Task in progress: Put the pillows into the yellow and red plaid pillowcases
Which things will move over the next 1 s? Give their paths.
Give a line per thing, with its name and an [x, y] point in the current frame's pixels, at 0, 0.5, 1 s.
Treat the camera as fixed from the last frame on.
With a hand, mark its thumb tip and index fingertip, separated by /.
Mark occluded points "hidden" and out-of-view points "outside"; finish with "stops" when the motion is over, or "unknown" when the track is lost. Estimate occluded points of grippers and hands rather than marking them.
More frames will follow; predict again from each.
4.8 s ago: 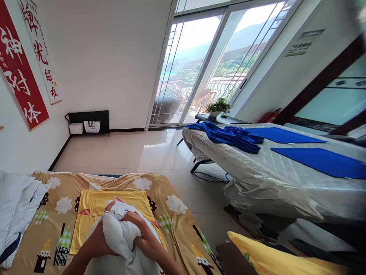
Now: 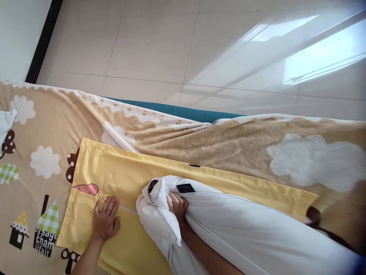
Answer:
white pillow: [226, 231] [242, 226] [292, 274]
left hand: [118, 215]/[119, 201] [117, 215]/[119, 203] [127, 219]/[132, 211]
right hand: [163, 197]/[159, 193] [165, 194]/[155, 189] [151, 197]/[152, 184]

